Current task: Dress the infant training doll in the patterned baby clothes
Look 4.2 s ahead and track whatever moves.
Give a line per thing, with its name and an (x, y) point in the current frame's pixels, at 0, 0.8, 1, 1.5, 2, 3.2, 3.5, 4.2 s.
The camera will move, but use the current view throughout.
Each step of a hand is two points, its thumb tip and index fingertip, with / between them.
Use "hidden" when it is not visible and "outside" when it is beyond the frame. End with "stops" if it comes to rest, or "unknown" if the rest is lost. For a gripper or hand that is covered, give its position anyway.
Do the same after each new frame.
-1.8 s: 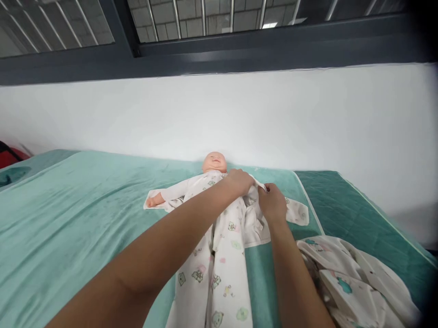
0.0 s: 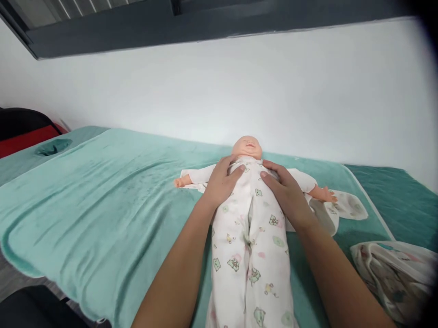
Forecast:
baby pants with green and pink prints: (249, 241) (251, 245) (252, 246) (251, 255) (251, 262) (250, 243) (252, 253) (252, 261)
left hand: (242, 169)/(241, 160) (255, 171)/(242, 178) (256, 172)/(239, 183) (245, 171)/(231, 188) (225, 180)/(218, 197) (230, 195)/(229, 194) (228, 213)/(230, 223) (228, 232)/(230, 232)
right hand: (263, 173)/(262, 164) (259, 180)/(263, 167) (258, 182)/(263, 176) (277, 187)/(280, 202) (282, 212)/(290, 226) (269, 213)/(277, 206) (267, 213)/(277, 207) (272, 242)/(283, 245)

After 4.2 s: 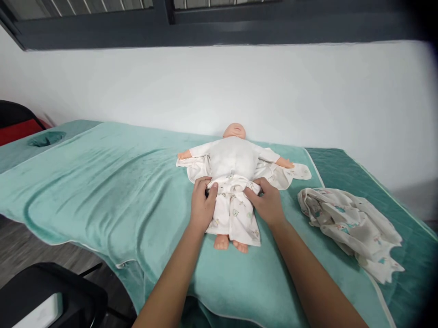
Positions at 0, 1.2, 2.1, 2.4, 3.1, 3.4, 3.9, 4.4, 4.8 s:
baby pants with green and pink prints: (233, 208) (233, 206) (232, 207) (232, 205) (232, 195) (232, 197) (233, 204) (232, 213) (227, 234)
left hand: (215, 184)/(217, 186) (215, 182)/(216, 185) (211, 180)/(215, 184) (212, 176)/(215, 183) (211, 168)/(214, 177) (212, 176)/(216, 183) (214, 189)/(216, 193) (213, 200)/(207, 213) (216, 219)/(201, 232)
right hand: (244, 188)/(251, 191) (246, 181)/(252, 188) (244, 189)/(248, 192) (241, 187)/(246, 190) (241, 174)/(244, 179) (242, 174)/(244, 179) (245, 192)/(249, 198) (233, 239)/(243, 210) (238, 241)/(242, 226)

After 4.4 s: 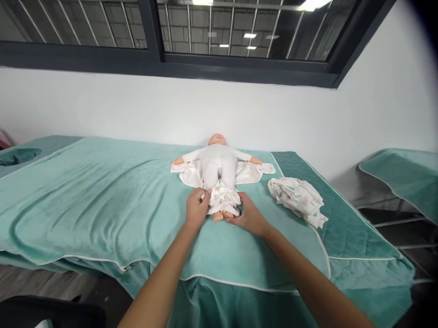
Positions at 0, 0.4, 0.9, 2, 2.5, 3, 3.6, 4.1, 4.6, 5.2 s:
infant training doll: (218, 161) (218, 161) (218, 161) (218, 161) (217, 170) (222, 166) (157, 161) (150, 160) stops
baby pants with green and pink prints: (224, 201) (222, 216) (231, 235) (262, 260) (194, 206) (184, 194) (184, 194) (184, 194) (205, 197) (246, 201)
white baby shirt with faint prints: (246, 172) (246, 172) (246, 172) (246, 172) (246, 172) (246, 172) (246, 172) (246, 172) (224, 176) (269, 188)
left hand: (210, 191)/(206, 202) (215, 200)/(204, 213) (212, 186)/(196, 193) (223, 131)/(183, 143) (185, 177)/(182, 165) (209, 158)/(213, 161) (143, 154)/(150, 163) (139, 162)/(137, 164) unknown
right hand: (227, 218)/(232, 197) (231, 218)/(233, 208) (277, 251)/(262, 224) (338, 151)/(317, 151) (199, 157)/(200, 149) (216, 143)/(224, 145) (163, 140)/(172, 141) (185, 146)/(190, 150) (228, 162)/(229, 164) (264, 167)/(256, 172)

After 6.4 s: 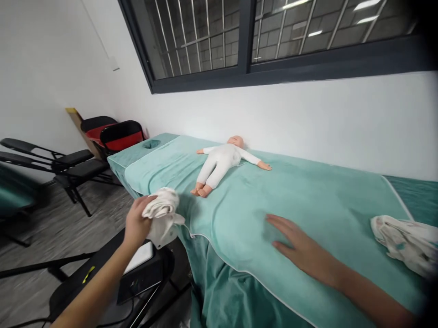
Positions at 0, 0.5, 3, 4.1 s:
baby pants with green and pink prints: (162, 211) (137, 252) hidden (183, 222)
white baby shirt with faint prints: (163, 217) (139, 250) hidden (183, 222)
white baby shirt with teal prints: (407, 242) (407, 242) (407, 242) (317, 210)
left hand: (153, 209)/(156, 198) (126, 266)/(130, 249) (315, 271)/(311, 275) (299, 192)/(295, 185)
right hand: (276, 241)/(267, 220) (308, 249)/(301, 231) outside (342, 190)/(339, 187)

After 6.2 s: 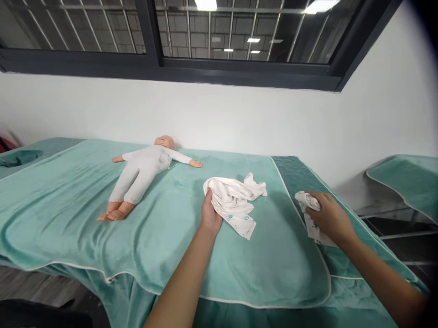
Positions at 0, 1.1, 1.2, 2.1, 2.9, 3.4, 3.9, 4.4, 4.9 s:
white baby shirt with teal prints: (233, 202) (233, 199) (234, 200) (231, 199) (230, 217) (227, 220) (228, 206) (226, 194) (225, 193)
white baby pants with teal prints: (311, 217) (295, 204) (317, 222) stops
left hand: (211, 187)/(221, 183) (217, 185)/(218, 182) (219, 180)/(217, 178) (186, 165)/(197, 157) (192, 183)/(183, 183) (216, 195)/(215, 188) (215, 184)/(207, 171) (217, 176)/(209, 167) (216, 175)/(208, 167)
right hand: (308, 205)/(304, 194) (289, 199)/(294, 182) (277, 193)/(281, 176) (273, 168)/(261, 166) (281, 186)/(275, 185) (233, 198)/(236, 195) (238, 191)/(239, 177) (232, 180)/(238, 168) (234, 179)/(236, 170)

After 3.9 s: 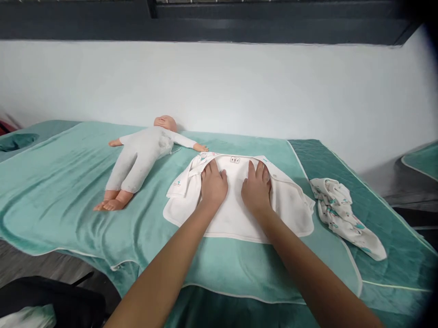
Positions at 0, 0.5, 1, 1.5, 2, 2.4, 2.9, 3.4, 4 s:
white baby shirt with teal prints: (237, 197) (235, 183) (233, 181) (233, 181) (232, 185) (231, 185) (225, 185) stops
left hand: (223, 171)/(213, 156) (224, 162)/(215, 151) (223, 161)/(214, 151) (222, 161)/(215, 151) (221, 163)/(212, 157) (222, 171)/(213, 163) (196, 194)/(200, 181) (170, 167)/(165, 160) (186, 169)/(189, 169)
right hand: (250, 180)/(251, 163) (242, 166)/(249, 153) (244, 166)/(246, 155) (245, 166)/(249, 158) (242, 166)/(246, 160) (235, 174)/(237, 165) (234, 185)/(238, 174) stops

